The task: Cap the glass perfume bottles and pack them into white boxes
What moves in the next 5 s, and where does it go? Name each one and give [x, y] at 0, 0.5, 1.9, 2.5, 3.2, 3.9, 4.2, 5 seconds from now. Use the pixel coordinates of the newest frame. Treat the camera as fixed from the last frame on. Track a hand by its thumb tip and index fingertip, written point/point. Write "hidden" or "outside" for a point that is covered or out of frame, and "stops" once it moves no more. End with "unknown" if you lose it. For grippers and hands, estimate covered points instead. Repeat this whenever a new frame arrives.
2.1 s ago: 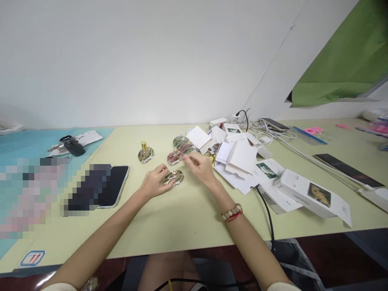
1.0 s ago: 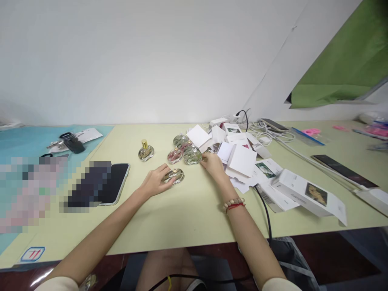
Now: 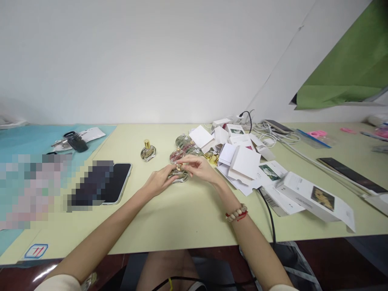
left hand: [177, 177]/[179, 168] [177, 177]/[179, 168] [177, 177]/[178, 169] [177, 176]/[179, 167] [177, 177]/[176, 159] stops
right hand: [184, 167]/[176, 162] [181, 169]/[176, 163] [181, 170]/[175, 164] [208, 157]/[206, 152] [206, 159]/[207, 157] [209, 156]/[209, 151] [206, 156]/[209, 149] [214, 148]/[210, 145]

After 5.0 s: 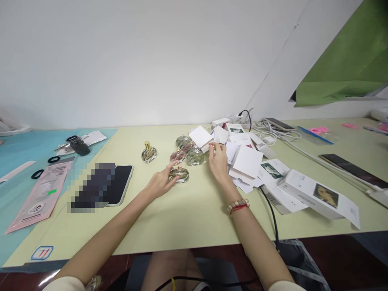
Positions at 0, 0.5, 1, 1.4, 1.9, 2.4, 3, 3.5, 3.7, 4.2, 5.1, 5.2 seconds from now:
yellowish glass perfume bottle: [179, 175] [179, 174] [163, 166] [151, 156] [145, 155] stops
pink glass perfume bottle: [178, 157] [178, 157] [178, 157] [178, 157] [179, 156] [176, 168] [177, 170] stops
gold bottle cap: [214, 148] [180, 163] [162, 158] [149, 146] [146, 146] stops
gold spray nozzle: hidden hidden hidden hidden hidden hidden [207, 158] [204, 148] [205, 146] [188, 153] stops
left hand: [178, 177]/[177, 162] [178, 177]/[178, 168] [166, 167]/[159, 164] [157, 159]/[144, 146] [164, 161]/[155, 146] [176, 173]/[172, 168] [177, 175]/[172, 174] [178, 176]/[173, 176] [178, 176]/[174, 176] [178, 177]/[174, 175] [177, 177]/[176, 169] [177, 177]/[177, 164]
right hand: [213, 148]/[210, 145] [178, 165]/[176, 164] [178, 166]/[178, 155] [187, 158]/[187, 152] [180, 163]/[182, 151] [209, 151]/[208, 156] [209, 159]/[205, 159] [207, 148]/[205, 145] [207, 148]/[207, 143] [189, 155]/[186, 153] [190, 154]/[189, 149] [191, 153]/[188, 148]

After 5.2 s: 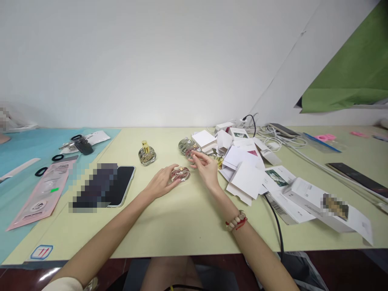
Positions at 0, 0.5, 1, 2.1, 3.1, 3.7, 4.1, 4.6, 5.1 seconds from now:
gold spray nozzle: [192, 154] [194, 154] [188, 158] [183, 166] stops
right hand: [194, 156]/[192, 152] [195, 157]/[195, 152] [188, 161]/[186, 155] [184, 169]/[182, 165] [183, 170]/[181, 164] [183, 169]/[182, 166] [191, 163]/[190, 160] [217, 163]/[214, 159] [215, 163]/[212, 159]

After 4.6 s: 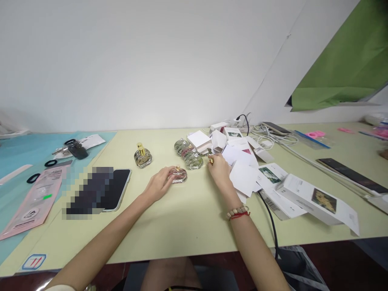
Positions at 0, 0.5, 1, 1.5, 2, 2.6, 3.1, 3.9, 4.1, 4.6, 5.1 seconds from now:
pink glass perfume bottle: [178, 175] [178, 175] [178, 175] [178, 176] [157, 163] [146, 153] [142, 150] stops
green glass perfume bottle: [194, 162] [194, 162] [194, 162] [194, 162] [194, 162] [195, 160] [196, 158] [180, 170] [180, 170] [187, 175] [187, 174]
gold bottle cap: [211, 160] [209, 161] [197, 153] [179, 167] [156, 156] [143, 145] [141, 142] stops
left hand: [174, 177]/[176, 168] [174, 177]/[176, 169] [174, 177]/[176, 169] [175, 178]/[177, 170] [159, 166]/[156, 162] [150, 156]/[139, 145] [163, 149]/[142, 138] [190, 174]/[183, 164] [186, 171]/[182, 164] [196, 186]/[186, 170] [192, 178]/[187, 170]
right hand: [212, 163]/[209, 158] [210, 163]/[207, 159] [200, 152]/[197, 147] [177, 170]/[175, 163] [180, 172]/[176, 161] [192, 161]/[188, 156] [191, 162]/[200, 157] [210, 160]/[207, 162] [209, 163]/[204, 161] [202, 159]/[203, 158] [205, 160]/[201, 159]

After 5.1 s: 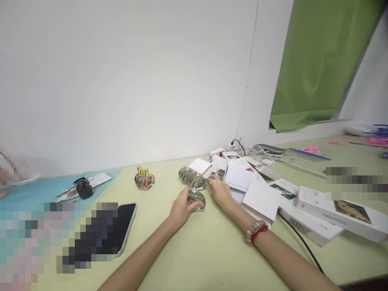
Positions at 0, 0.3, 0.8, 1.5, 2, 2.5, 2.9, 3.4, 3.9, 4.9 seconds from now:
silver spray nozzle: [208, 181] [204, 176] [192, 188] [194, 190] [195, 189] [195, 189] [195, 189] [195, 190] [194, 189] [197, 191]
right hand: [211, 184]/[207, 183] [207, 178]/[203, 175] [194, 190]/[191, 187] [195, 189]/[196, 188] [195, 189]/[196, 189] [194, 191]/[194, 186] [194, 190]/[197, 190] [193, 192]/[201, 191] [195, 190]/[195, 188] [219, 184]/[213, 179]

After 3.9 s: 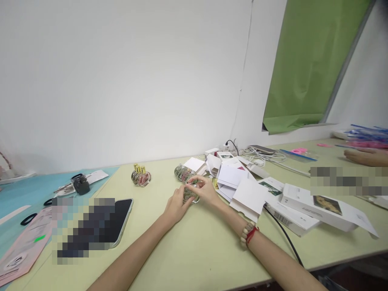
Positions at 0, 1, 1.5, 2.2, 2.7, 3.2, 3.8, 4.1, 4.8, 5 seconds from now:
green glass perfume bottle: [191, 196] [191, 196] [191, 195] [193, 198] [192, 197] [146, 181] stops
green glass perfume bottle: [193, 180] [193, 180] [193, 180] hidden hidden [193, 181] [187, 187] [182, 194] stops
silver bottle cap: hidden hidden [206, 179] [188, 185] [188, 184] [146, 173] stops
left hand: [193, 198]/[189, 190] [193, 198]/[189, 191] [193, 198]/[187, 179] [193, 197]/[193, 189] [192, 196]/[189, 191] [150, 190]/[143, 180] [182, 195]/[179, 182] [184, 198]/[178, 201] stops
right hand: [188, 185]/[189, 183] [211, 181]/[206, 176] [210, 182]/[206, 179] [190, 182]/[186, 180] [192, 185]/[187, 178] [198, 184]/[198, 172] [194, 196]/[189, 184] [205, 188]/[200, 181] [195, 184]/[194, 184] [191, 180]/[189, 178]

